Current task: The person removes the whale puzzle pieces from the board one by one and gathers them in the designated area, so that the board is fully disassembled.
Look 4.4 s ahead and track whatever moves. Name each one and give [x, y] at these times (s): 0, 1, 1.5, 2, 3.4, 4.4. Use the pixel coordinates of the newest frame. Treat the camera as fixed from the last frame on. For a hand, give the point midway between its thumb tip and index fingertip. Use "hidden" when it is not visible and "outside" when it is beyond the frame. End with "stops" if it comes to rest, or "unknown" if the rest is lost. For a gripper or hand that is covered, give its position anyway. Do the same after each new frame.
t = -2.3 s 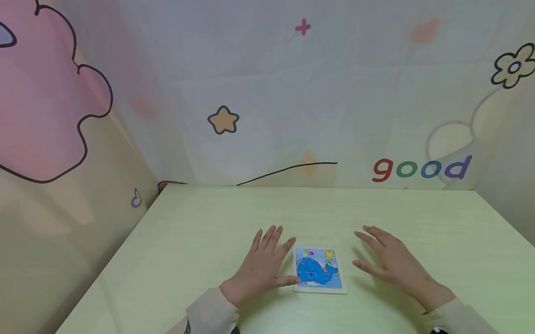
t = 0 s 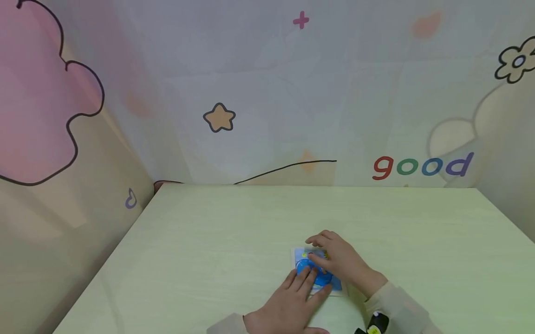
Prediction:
light blue corner puzzle piece: [302, 255] [300, 256] [302, 255] [301, 254] [343, 252] [347, 258]
right hand: [308, 244] [303, 248] [305, 247] [305, 243] [339, 239] [341, 244]

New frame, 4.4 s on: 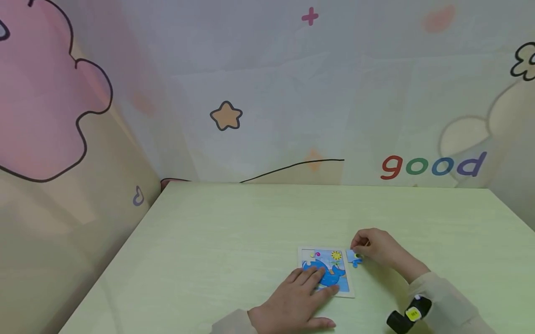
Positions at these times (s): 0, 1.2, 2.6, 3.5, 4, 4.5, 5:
right hand: [349, 244] [332, 235] [313, 249] stops

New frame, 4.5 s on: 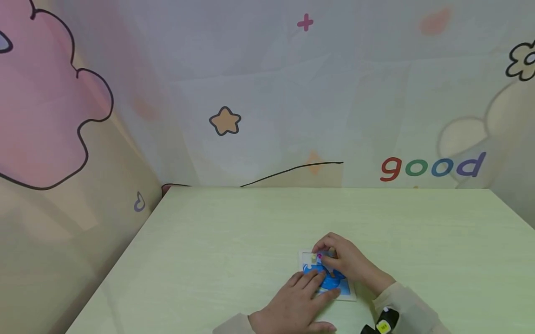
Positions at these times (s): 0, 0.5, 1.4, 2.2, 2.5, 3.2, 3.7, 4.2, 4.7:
puzzle piece with purple spot: [321, 257] [323, 256] [332, 252] [365, 254] [371, 257] [373, 261] stops
right hand: [316, 248] [316, 249] [326, 241] [352, 243] [359, 245] [360, 249] [359, 249] [359, 249] [349, 244]

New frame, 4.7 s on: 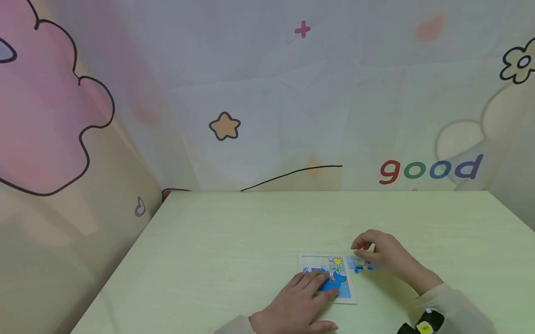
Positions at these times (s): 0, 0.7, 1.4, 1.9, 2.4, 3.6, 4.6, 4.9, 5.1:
puzzle piece with yellow sun: [338, 263] [337, 262] [338, 263] [337, 263] [338, 263] [371, 250] [393, 263] stops
right hand: [349, 246] [331, 253] [329, 254] [329, 253] [330, 250] [358, 239] [379, 249] stops

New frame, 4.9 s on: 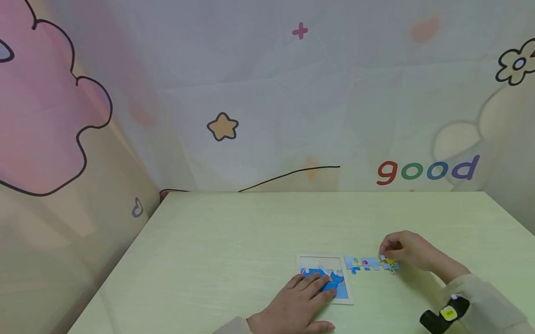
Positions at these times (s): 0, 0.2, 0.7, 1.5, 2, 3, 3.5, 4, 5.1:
puzzle piece with whale tail: [337, 278] [337, 278] [337, 278] [337, 278] [337, 278] [338, 278] [338, 277] [339, 276] [382, 267]
right hand: [377, 249] [377, 250] [376, 250] [359, 244] [340, 254] [330, 265] [332, 263] [334, 260] [371, 252]

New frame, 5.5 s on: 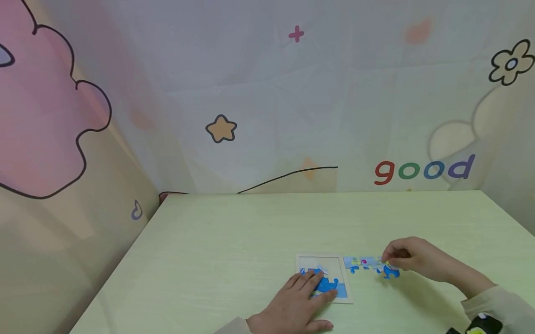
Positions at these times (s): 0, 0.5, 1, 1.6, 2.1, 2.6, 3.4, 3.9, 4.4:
puzzle piece with whale tail: [390, 271] [395, 279] [397, 282] stops
right hand: [378, 256] [384, 264] [387, 266] [387, 265] [379, 256] [357, 250] [325, 256] [319, 262] [320, 262]

